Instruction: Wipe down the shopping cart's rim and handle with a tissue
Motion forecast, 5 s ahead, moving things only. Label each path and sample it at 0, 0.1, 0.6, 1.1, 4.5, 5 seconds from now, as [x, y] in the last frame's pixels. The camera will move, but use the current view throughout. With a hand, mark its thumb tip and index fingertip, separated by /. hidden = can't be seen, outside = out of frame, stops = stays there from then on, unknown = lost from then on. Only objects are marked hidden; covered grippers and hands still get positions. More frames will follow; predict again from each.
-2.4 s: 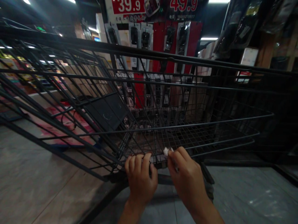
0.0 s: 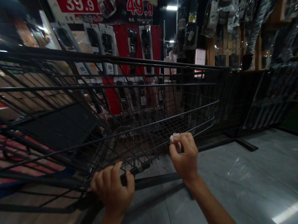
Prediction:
crumpled white tissue: [175, 138] [163, 145] [139, 172] [185, 146] [222, 47] [149, 25]
right hand: [176, 142]/[172, 143] [165, 151]/[159, 150] [145, 174]/[140, 181] [186, 149]/[182, 151] [240, 50]/[224, 43] [155, 45]/[134, 31]

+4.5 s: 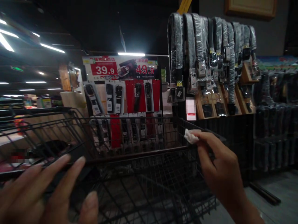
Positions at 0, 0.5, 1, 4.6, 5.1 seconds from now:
crumpled white tissue: [190, 137] [136, 148] [192, 145] [245, 189] [199, 197]
right hand: [202, 143]/[191, 135] [136, 169]/[127, 160] [200, 161]/[188, 153] [245, 199]/[248, 195] [210, 215]/[203, 204]

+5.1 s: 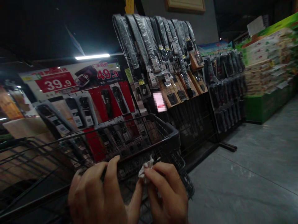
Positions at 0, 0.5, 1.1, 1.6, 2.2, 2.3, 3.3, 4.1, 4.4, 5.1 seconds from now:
crumpled white tissue: [146, 169] [164, 168] [171, 166] [160, 187] [190, 167] [189, 170] [169, 174] [156, 177] [163, 180] [142, 195]
left hand: [137, 177]/[117, 156] [135, 177]/[116, 157] [136, 175]/[117, 158] [136, 174]/[117, 155] [136, 175]/[117, 157] [136, 175]/[118, 156] [138, 170]/[120, 158] [137, 179]/[118, 162] [139, 176]/[120, 160] [124, 185]/[117, 164]
right hand: [155, 177]/[145, 172] [169, 173]/[163, 172] [177, 169]/[169, 172] [172, 189]/[158, 186] [191, 171]/[186, 164] [190, 171]/[186, 161] [169, 178]/[163, 165] [153, 181]/[151, 167] [159, 183]/[156, 171] [146, 201]/[139, 182]

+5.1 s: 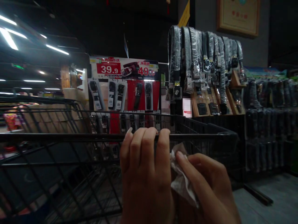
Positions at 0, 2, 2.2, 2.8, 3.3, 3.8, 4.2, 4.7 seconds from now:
crumpled white tissue: [182, 175] [207, 166] [198, 165] [204, 177] [199, 165] [202, 179] [207, 164] [192, 172]
left hand: [164, 155]/[165, 131] [176, 159]/[171, 129] [177, 159]/[169, 128] [177, 150]/[168, 127] [178, 150]/[172, 127] [178, 156]/[175, 128] [174, 195]/[170, 166] [174, 195]/[174, 178]
right hand: [184, 183]/[180, 161] [200, 175]/[202, 161] [194, 164]/[192, 158] [203, 172]/[201, 183] [197, 164]/[192, 158] [200, 174]/[199, 187] [207, 166]/[200, 157] [195, 174]/[189, 176]

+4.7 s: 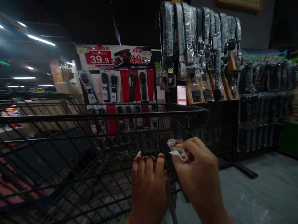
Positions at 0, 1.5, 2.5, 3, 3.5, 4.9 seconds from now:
crumpled white tissue: [176, 150] [181, 160] [173, 158] [196, 168] [179, 163] [191, 153]
left hand: [162, 170]/[162, 157] [164, 172]/[162, 160] [166, 176]/[162, 161] [164, 172]/[162, 160] [163, 173]/[163, 159] [158, 167]/[163, 160]
right hand: [179, 152]/[173, 153] [182, 162]/[174, 160] [177, 158]/[170, 153] [192, 163]/[189, 162] [180, 161]/[173, 160] [189, 152]/[185, 160]

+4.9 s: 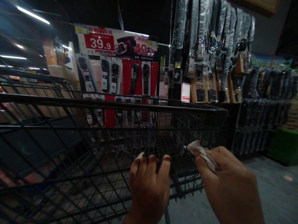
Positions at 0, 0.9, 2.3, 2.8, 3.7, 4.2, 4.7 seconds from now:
crumpled white tissue: [201, 154] [199, 160] [176, 157] [210, 151] [181, 161] [177, 170] [186, 160]
left hand: [162, 166]/[167, 159] [164, 163]/[167, 154] [165, 166]/[164, 157] [163, 163]/[164, 154] [169, 184]/[168, 165] [160, 194]/[161, 177] [157, 193]/[161, 174]
right hand: [200, 153]/[193, 161] [196, 161]/[188, 160] [181, 161]/[173, 156] [213, 149]/[208, 149] [185, 166]/[177, 160] [180, 173]/[173, 169] [191, 166]/[184, 161]

